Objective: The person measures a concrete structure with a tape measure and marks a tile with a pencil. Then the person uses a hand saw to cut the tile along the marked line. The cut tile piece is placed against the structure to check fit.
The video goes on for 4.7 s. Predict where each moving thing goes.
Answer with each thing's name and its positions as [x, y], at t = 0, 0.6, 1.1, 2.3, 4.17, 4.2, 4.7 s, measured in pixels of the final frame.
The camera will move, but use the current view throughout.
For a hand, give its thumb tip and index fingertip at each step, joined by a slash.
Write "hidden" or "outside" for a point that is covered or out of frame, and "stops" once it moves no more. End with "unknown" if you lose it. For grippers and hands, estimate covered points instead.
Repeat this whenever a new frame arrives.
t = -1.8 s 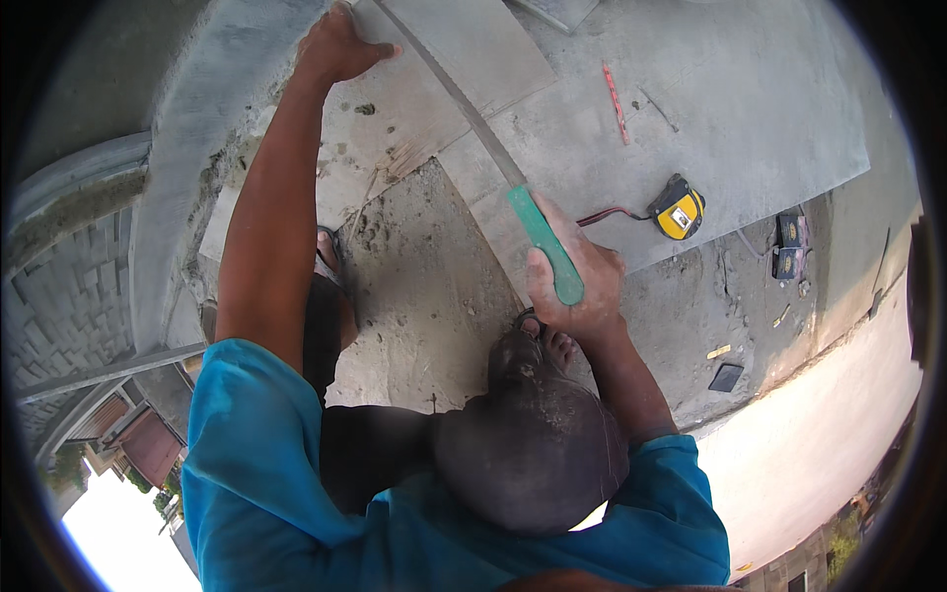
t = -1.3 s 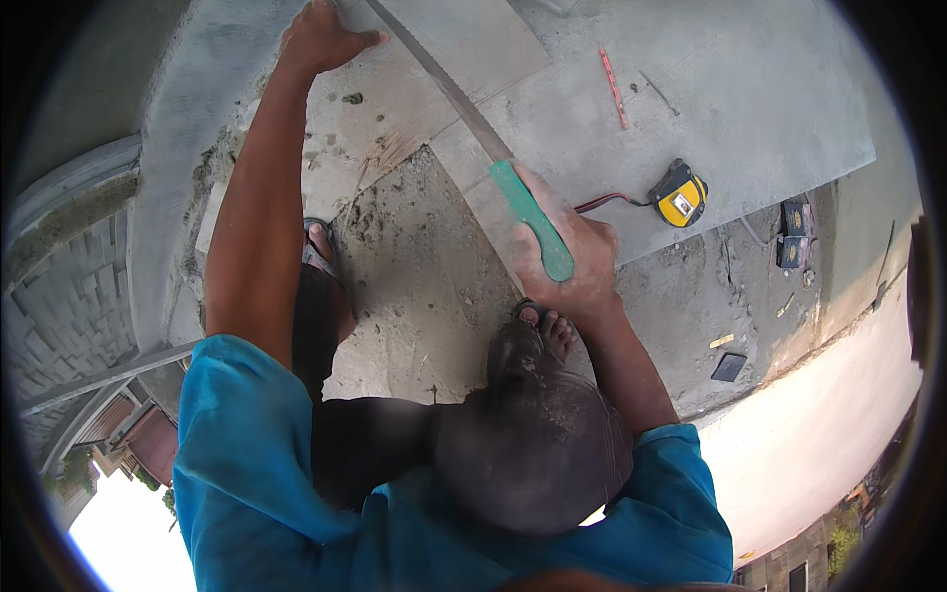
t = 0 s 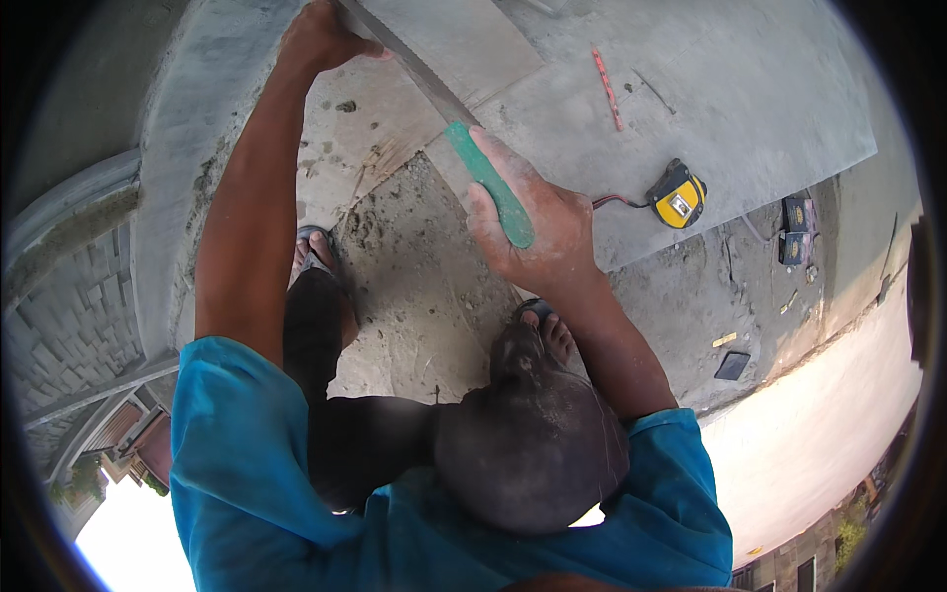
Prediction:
hand saw with green handle: [448, 110] [495, 149] [433, 84] [481, 143] [494, 179] [509, 179] [493, 171]
left hand: [380, 44]/outside [368, 41]/outside [382, 46]/outside [374, 46]/outside [376, 46]/[362, 9] [375, 48]/[359, 7] [373, 51]/outside
right hand: [494, 212]/[498, 151] [514, 239]/[522, 180] [476, 188]/[484, 131] [501, 216]/[508, 160] [521, 280]/[530, 228] [525, 284]/[533, 232] [510, 234]/[519, 183]

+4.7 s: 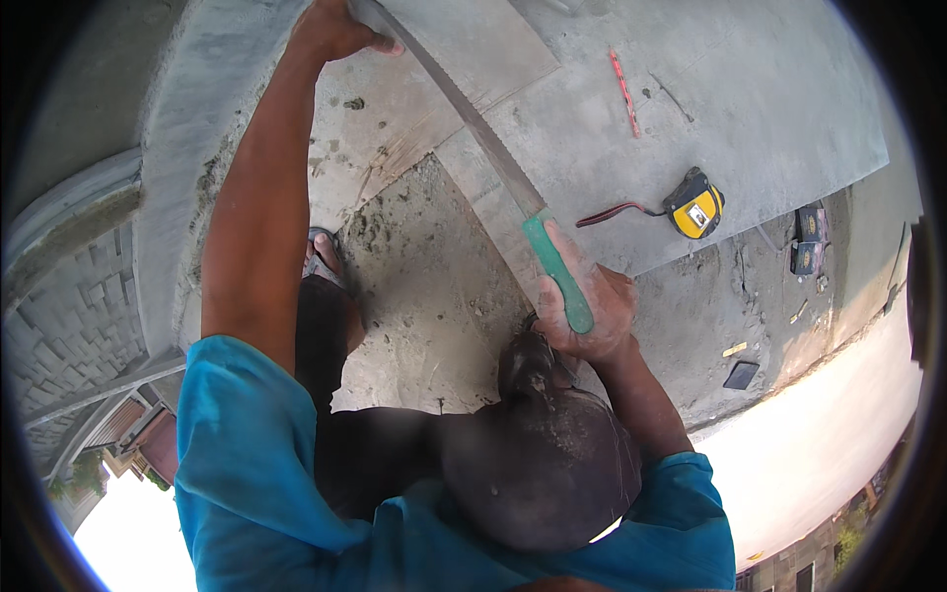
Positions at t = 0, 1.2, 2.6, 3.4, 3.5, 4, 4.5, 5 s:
hand saw with green handle: [506, 169] [428, 91] [437, 99] [444, 108] [447, 99] [448, 101] [460, 154] [470, 149]
left hand: [380, 45]/outside [386, 64]/[336, 15] [404, 7]/[387, 48] [398, 1]/[369, 38] [405, 0]/[372, 44] [410, 6]/[379, 42] [403, 6]/[370, 55] [403, 6]/[368, 55]
right hand: [523, 236]/[533, 182] [466, 194]/[476, 129] [481, 266]/[494, 165] [491, 200]/[498, 149] [491, 212]/[498, 160] [507, 224]/[518, 177] [511, 308]/[525, 240] [517, 307]/[530, 237]

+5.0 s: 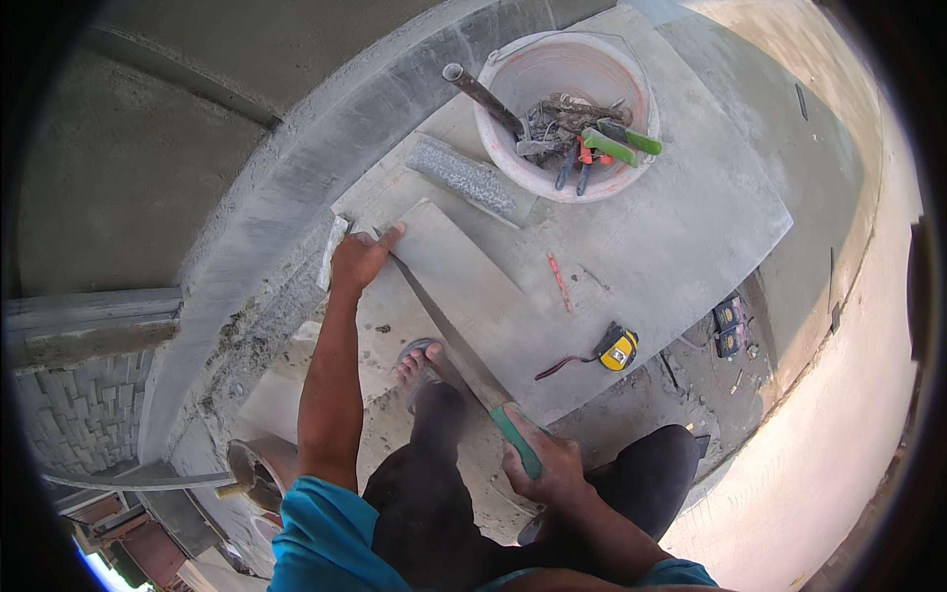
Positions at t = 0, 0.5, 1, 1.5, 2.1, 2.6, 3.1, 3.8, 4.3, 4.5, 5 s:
hand saw with green handle: [465, 358] [460, 343] [450, 345] [492, 390] [464, 356] [468, 347] [455, 335] [462, 342] [450, 333] [485, 357] [477, 358]
left hand: [403, 231]/[377, 264] [391, 234]/[370, 262] [390, 227]/[369, 250] [396, 227]/[371, 236] [389, 222]/[360, 233] [388, 220]/[360, 230] [388, 220]/[366, 238] [383, 222]/[359, 243] [382, 221]/[359, 241] stops
right hand: [501, 444]/[504, 405] [489, 431]/[493, 389] [488, 430]/[489, 392] [510, 454]/[512, 413] [501, 424]/[497, 388] [499, 403]/[499, 368] [489, 398]/[489, 363] [500, 406]/[500, 373] [481, 386]/[480, 352] [507, 407]/[507, 376] [503, 409]/[502, 378]

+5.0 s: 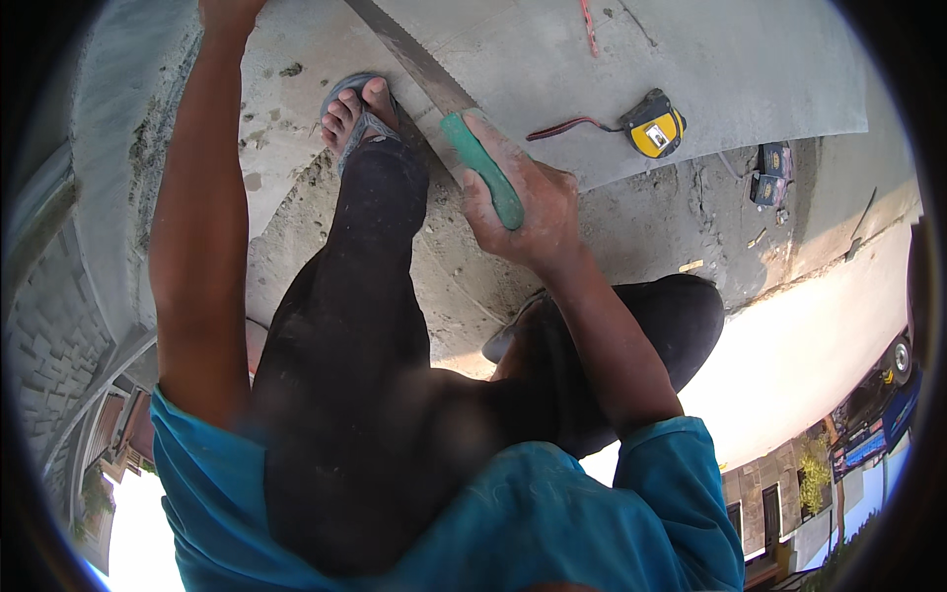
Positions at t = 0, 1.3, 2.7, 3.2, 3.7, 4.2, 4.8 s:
hand saw with green handle: [438, 89] [471, 126] [435, 70] [508, 156] [458, 95] [555, 99] [510, 147]
right hand: [478, 177]/[481, 124] [501, 209]/[506, 154] [471, 152]/[475, 94] [525, 214]/[525, 167] [498, 192]/[502, 137] [598, 176]/[606, 136] [533, 213]/[538, 167]

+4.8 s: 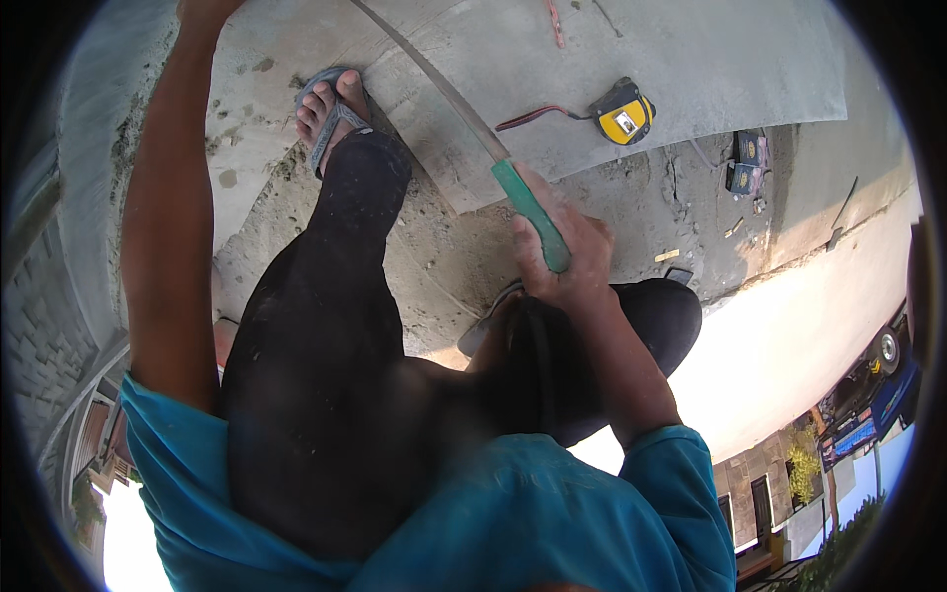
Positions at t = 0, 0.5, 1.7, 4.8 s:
hand saw with green handle: [479, 130] [494, 135] [454, 97] [478, 107]
right hand: [502, 195]/[506, 149] [513, 203]/[519, 159] [482, 194]/[495, 135] [506, 179]/[509, 142]

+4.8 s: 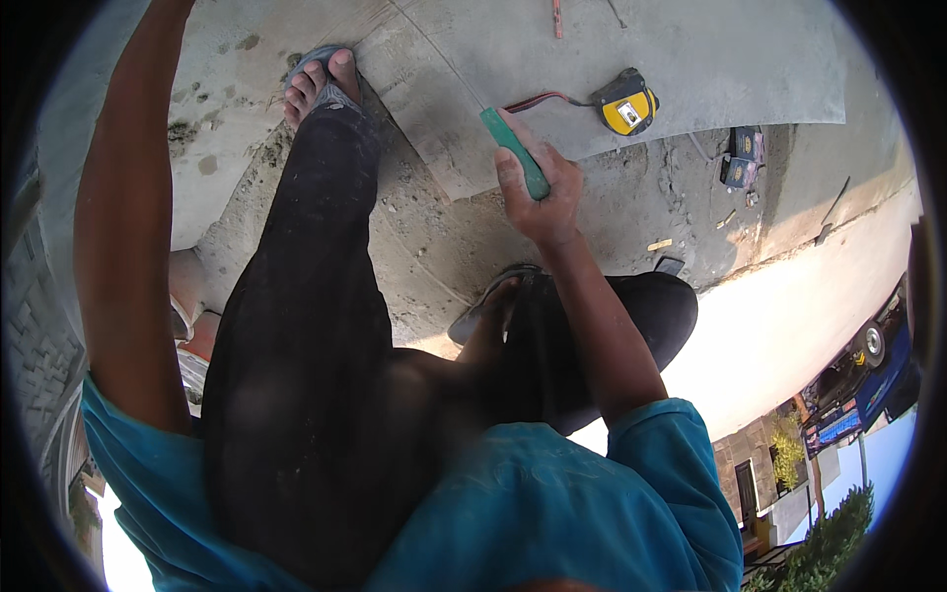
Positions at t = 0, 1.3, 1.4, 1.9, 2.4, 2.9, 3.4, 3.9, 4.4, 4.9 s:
hand saw with green handle: [473, 93] [432, 46] [468, 95] [440, 79] [436, 98] [420, 109] [442, 112] [437, 97] [491, 142] [507, 162]
stained beige tile: [252, 41] [252, 41] [252, 41] [252, 41] [267, 19] [248, 32] [251, 33] [243, 39] stops
right hand: [502, 168]/[505, 129] [470, 129]/[476, 93] [491, 162]/[498, 125] [468, 160]/[478, 119] [479, 204]/[489, 158] [458, 229]/[470, 175] [490, 240]/[500, 181] [503, 210]/[506, 156] [568, 277]/[574, 227] [577, 274]/[578, 224]

